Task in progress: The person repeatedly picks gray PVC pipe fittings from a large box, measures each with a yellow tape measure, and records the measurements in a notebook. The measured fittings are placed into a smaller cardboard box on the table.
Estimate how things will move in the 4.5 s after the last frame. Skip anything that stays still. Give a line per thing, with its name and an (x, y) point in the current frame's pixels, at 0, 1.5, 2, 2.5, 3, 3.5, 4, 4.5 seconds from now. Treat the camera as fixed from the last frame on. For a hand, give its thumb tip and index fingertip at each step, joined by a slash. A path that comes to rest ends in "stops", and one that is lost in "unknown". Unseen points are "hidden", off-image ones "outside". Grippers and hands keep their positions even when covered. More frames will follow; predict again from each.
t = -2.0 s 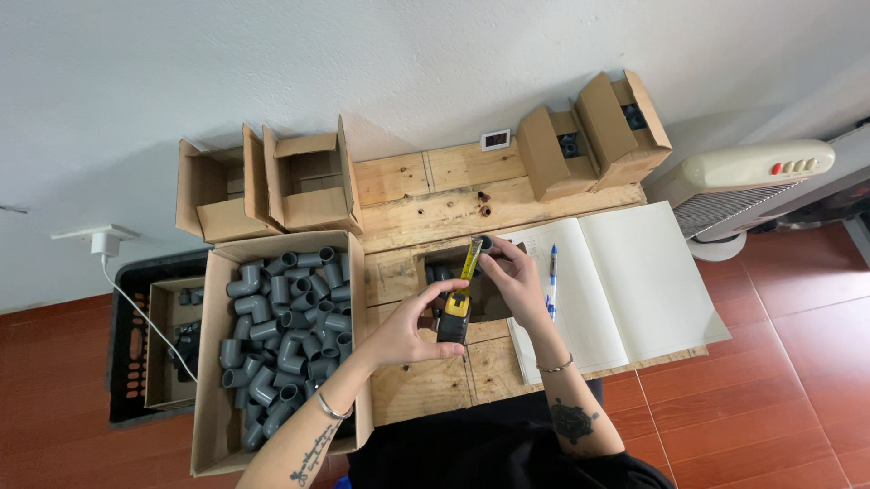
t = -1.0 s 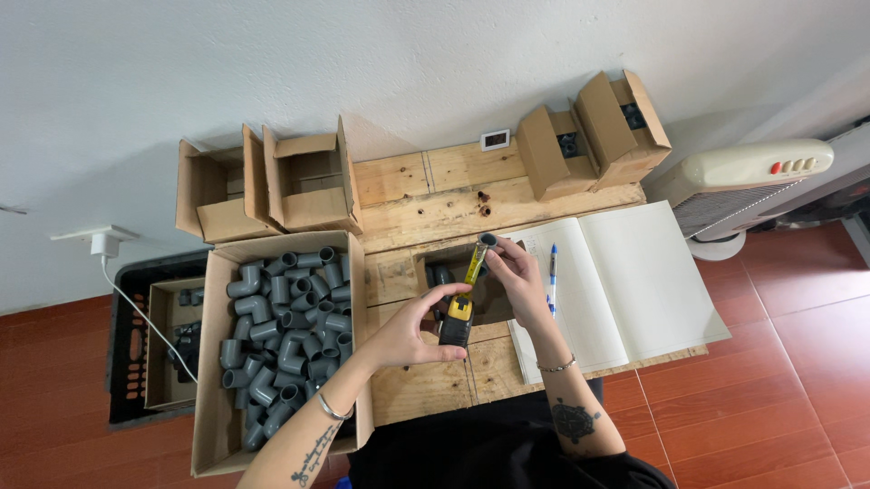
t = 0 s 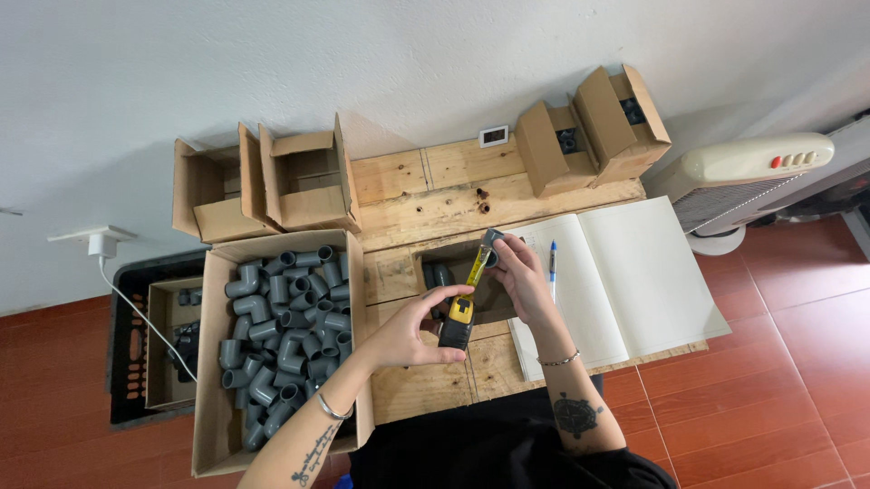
gray PVC elbow fitting: (492, 246) (491, 246) (491, 246) (481, 249) stops
right hand: (499, 241)/(486, 237) (499, 239)/(487, 238) (495, 245)/(492, 246) (488, 253)/(478, 236) stops

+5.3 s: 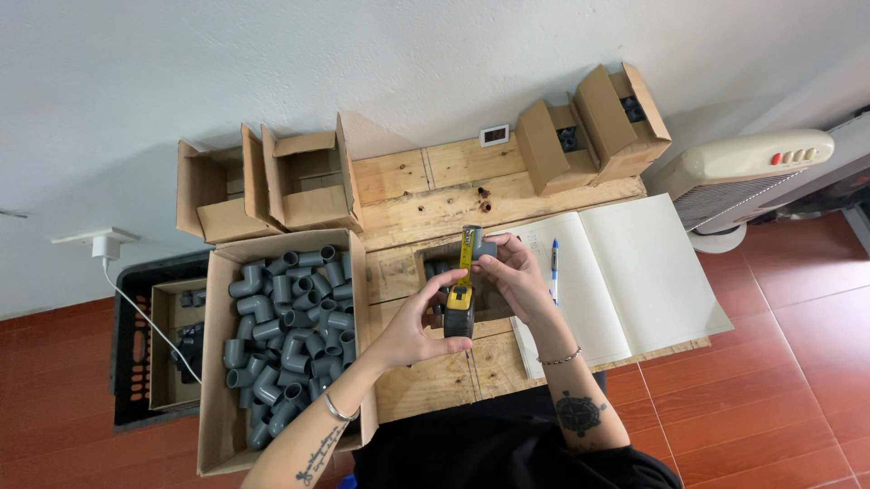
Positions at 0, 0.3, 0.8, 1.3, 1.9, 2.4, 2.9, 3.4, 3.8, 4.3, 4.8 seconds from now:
right hand: (481, 257)/(482, 243) (481, 257)/(484, 245) (481, 258)/(484, 246) (493, 249)/(485, 237) (513, 241)/(486, 240) (513, 242)/(488, 240) (510, 244)/(486, 242) (493, 250)/(483, 237) stops

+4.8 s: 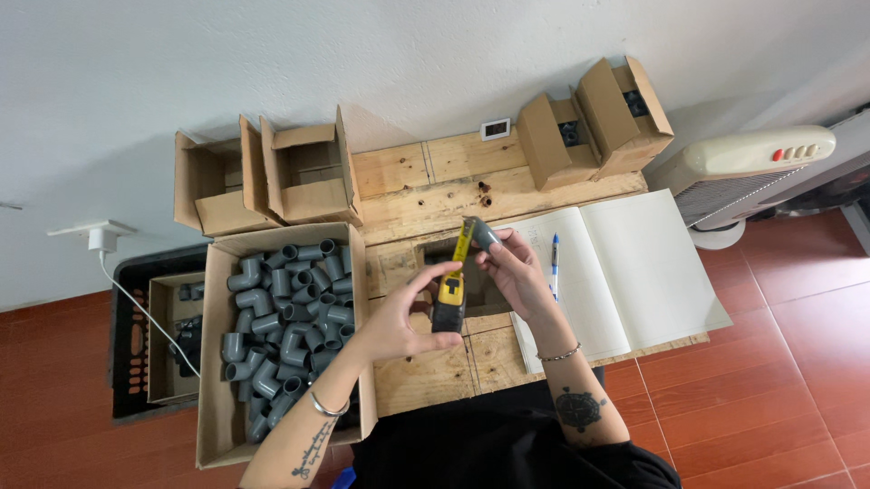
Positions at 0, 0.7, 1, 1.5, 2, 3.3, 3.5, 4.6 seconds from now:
yellow and black tape measure: (449, 303) (412, 318) (415, 315) hidden hidden hidden hidden hidden
gray PVC elbow fitting: (483, 236) (478, 250) (475, 257) (472, 291) stops
blue and white pen: (555, 268) (555, 268) (555, 268) (555, 268) (555, 268) (586, 244) (579, 248) (555, 273)
left hand: (465, 346)/(460, 265) (417, 333)/(397, 310) (422, 336)/(401, 302) (433, 328)/(444, 263) (432, 322)/(429, 270) stops
right hand: (494, 245)/(487, 236) (503, 239)/(485, 237) (478, 259)/(475, 249) (468, 281)/(468, 281) (468, 280)/(460, 259) (554, 251)/(552, 246) (552, 251)/(552, 249) (569, 257)/(554, 250)

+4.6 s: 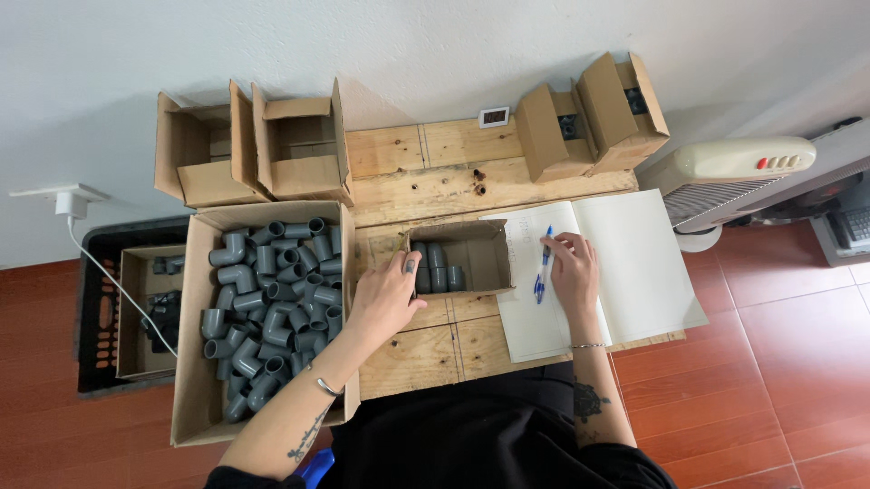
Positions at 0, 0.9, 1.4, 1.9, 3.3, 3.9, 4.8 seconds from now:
yellow and black tape measure: hidden (387, 306) (387, 306) (387, 306) (400, 285) (447, 303) (441, 304)
gray PVC elbow fitting: (230, 250) (230, 250) (295, 251) (370, 252) (477, 244) stops
left hand: (420, 306)/(415, 257) (363, 290)/(364, 269) (246, 261)/(230, 233) (377, 266)/(372, 238) (404, 310)/(393, 265) (454, 342)/(457, 266) (444, 342)/(453, 269)
right hand: (558, 248)/(544, 240) (552, 249)/(534, 240) (533, 251)/(515, 244) (450, 270)/(438, 251) (474, 257)/(477, 230) stops

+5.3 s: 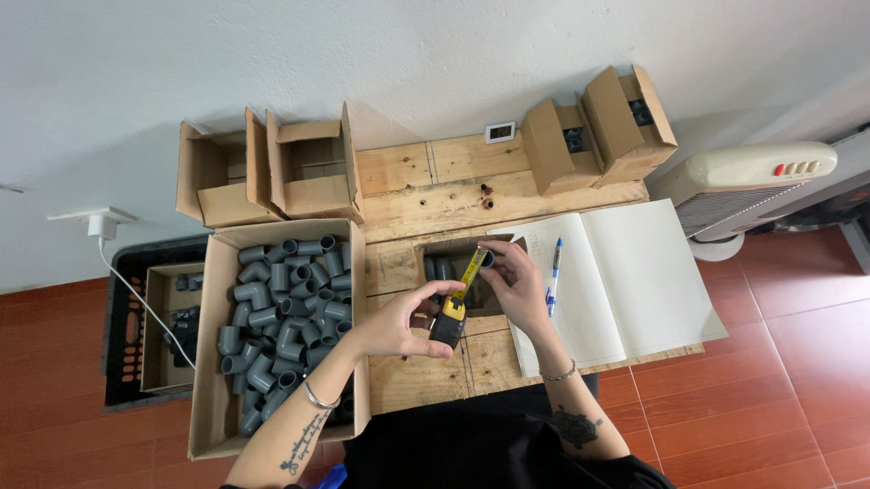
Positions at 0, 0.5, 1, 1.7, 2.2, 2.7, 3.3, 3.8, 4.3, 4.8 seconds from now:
right hand: (479, 269)/(479, 246) (483, 264)/(481, 243) (491, 258)/(484, 243) (489, 258)/(482, 243) (490, 259)/(483, 243) (504, 252)/(492, 241) (504, 252)/(492, 240) (504, 252)/(492, 240) (489, 259)/(494, 248) (489, 264)/(480, 248)

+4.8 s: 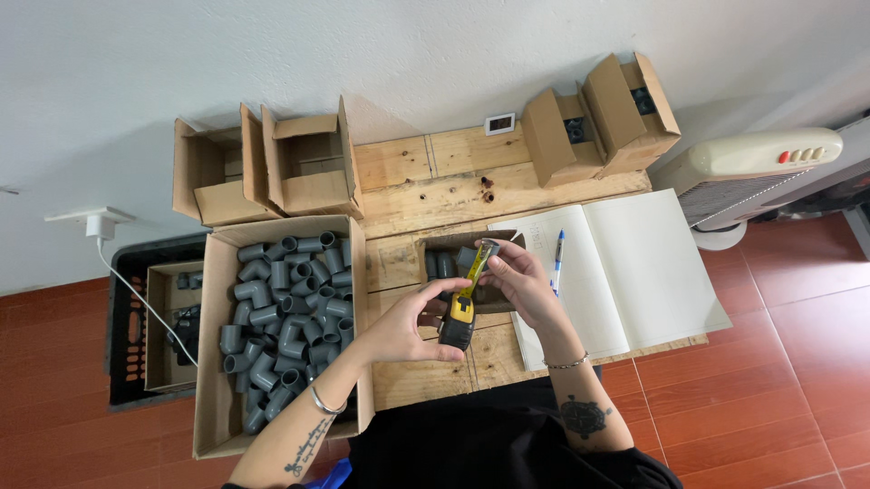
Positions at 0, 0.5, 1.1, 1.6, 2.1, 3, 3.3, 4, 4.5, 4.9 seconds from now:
gray PVC elbow fitting: (477, 255) (475, 255) (475, 255) (483, 249) (485, 248) (484, 248) (484, 248) (497, 252) stops
right hand: (490, 258)/(481, 242) (489, 257)/(479, 243) (488, 256)/(478, 239) (485, 263)/(492, 245) (486, 262)/(490, 242) (487, 263)/(490, 242) (487, 263)/(490, 242) (517, 245)/(486, 237) stops

